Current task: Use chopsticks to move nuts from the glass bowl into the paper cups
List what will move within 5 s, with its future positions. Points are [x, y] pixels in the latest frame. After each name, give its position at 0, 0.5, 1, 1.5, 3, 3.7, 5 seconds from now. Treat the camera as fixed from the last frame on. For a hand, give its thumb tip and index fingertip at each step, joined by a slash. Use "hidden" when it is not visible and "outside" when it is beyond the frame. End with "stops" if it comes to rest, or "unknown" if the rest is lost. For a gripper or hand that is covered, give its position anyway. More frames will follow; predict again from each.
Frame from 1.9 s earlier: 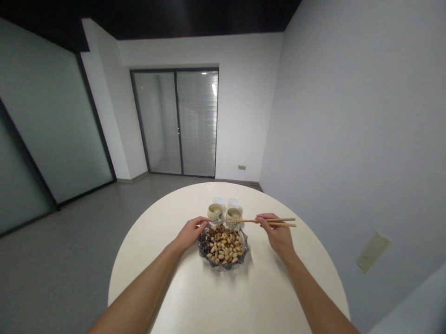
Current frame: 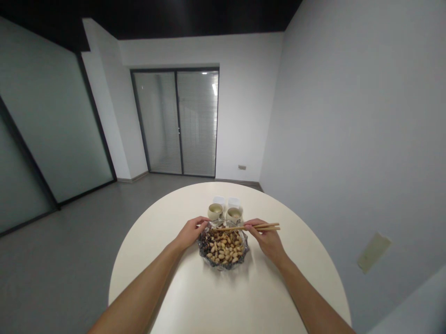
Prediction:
pair of wooden chopsticks: [246, 227] [246, 228] [247, 227] [253, 225] [262, 220] [264, 210] [255, 200]
small dark brown nut: hidden hidden hidden [222, 225] [226, 218] [231, 205] hidden
right hand: [246, 225]/[244, 225] [247, 225]/[245, 224] [247, 224]/[245, 223] [251, 221]/[249, 221] [264, 214]/[262, 213] [264, 205]/[262, 204] [252, 196]/[251, 196]

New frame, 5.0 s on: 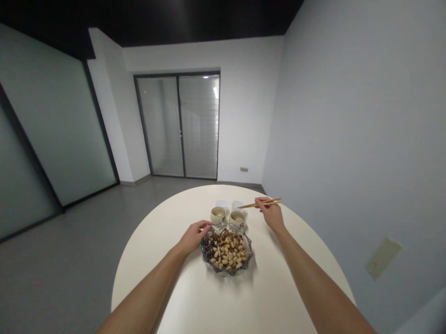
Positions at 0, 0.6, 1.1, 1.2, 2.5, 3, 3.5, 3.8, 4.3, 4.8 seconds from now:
pair of wooden chopsticks: [259, 204] [260, 205] [265, 209] [266, 213] [261, 226] [265, 224] [268, 222] [271, 220] stops
small tan nut: hidden hidden hidden hidden hidden hidden [236, 226] [238, 222] [239, 218] [239, 218]
right hand: [256, 200]/[256, 200] [256, 201]/[256, 201] [266, 202]/[263, 204] [264, 206]/[262, 208] [259, 221]/[257, 224] [261, 220]/[260, 221] [267, 216]/[266, 217] [270, 214]/[268, 214] stops

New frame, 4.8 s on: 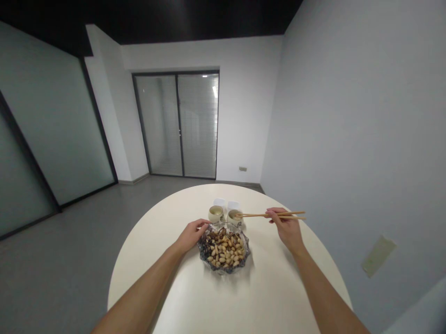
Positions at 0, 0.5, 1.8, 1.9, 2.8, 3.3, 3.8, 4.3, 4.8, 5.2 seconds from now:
pair of wooden chopsticks: [270, 215] [268, 215] [262, 219] [259, 221] [251, 227] [251, 227] [251, 227] [254, 225] [260, 219] [264, 215]
small dark brown nut: hidden hidden hidden hidden hidden hidden hidden hidden [226, 220] [230, 210]
right hand: [269, 211]/[267, 211] [267, 211]/[266, 211] [260, 214]/[259, 215] [257, 216]/[256, 217] [249, 222]/[249, 224] [249, 222]/[248, 223] [249, 222]/[248, 224] [252, 220]/[250, 221] [258, 215]/[257, 216] [262, 212]/[260, 213]

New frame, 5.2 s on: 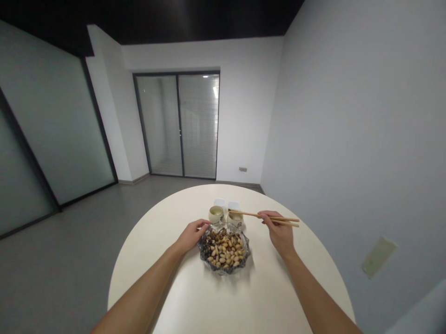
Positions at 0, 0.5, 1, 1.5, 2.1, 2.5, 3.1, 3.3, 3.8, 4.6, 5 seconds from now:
pair of wooden chopsticks: [263, 216] [265, 213] [261, 214] [261, 215] [259, 216] [259, 216] [258, 220] [253, 224] [247, 227] [248, 225] [255, 221]
small dark brown nut: [230, 211] [235, 202] [235, 204] [236, 205] [235, 208] hidden hidden hidden hidden hidden hidden
right hand: [262, 213]/[260, 214] [263, 211]/[261, 211] [259, 212]/[257, 212] [257, 213]/[256, 213] [257, 214]/[255, 213] [257, 213]/[255, 214] [256, 216]/[255, 218] [251, 219]/[251, 221] [245, 223]/[245, 225] [247, 220]/[246, 222] [253, 217]/[252, 217]

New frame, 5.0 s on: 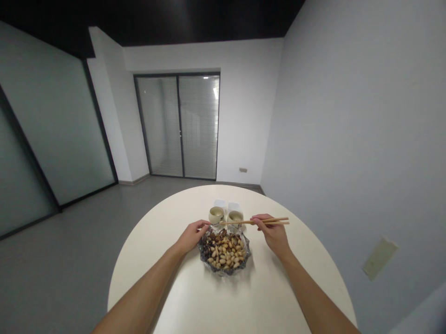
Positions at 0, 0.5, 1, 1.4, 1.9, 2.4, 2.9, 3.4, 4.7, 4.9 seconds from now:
pair of wooden chopsticks: [255, 222] [264, 218] [268, 216] [269, 217] [269, 217] [268, 217] [268, 217] [269, 217] [253, 234] [253, 233]
right hand: [254, 218]/[252, 218] [263, 214]/[261, 215] [267, 212]/[265, 213] [269, 212]/[267, 212] [268, 212]/[266, 213] [268, 212]/[266, 213] [268, 212]/[267, 213] [269, 211]/[267, 213] [245, 232]/[247, 235] [244, 232]/[247, 235]

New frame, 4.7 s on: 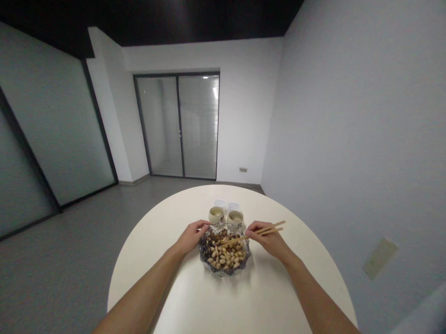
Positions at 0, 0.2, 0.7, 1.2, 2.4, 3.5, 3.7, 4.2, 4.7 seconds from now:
pair of wooden chopsticks: [253, 235] [252, 234] [248, 235] [259, 228] [255, 227] [256, 227] [258, 227] [262, 225] [265, 220]
right hand: [245, 232]/[247, 236] [244, 232]/[246, 235] [239, 235]/[240, 237] [250, 223]/[247, 223] [244, 225]/[243, 224] [246, 224]/[244, 222] [247, 223]/[246, 222] [251, 220]/[249, 219] [254, 214]/[252, 212]

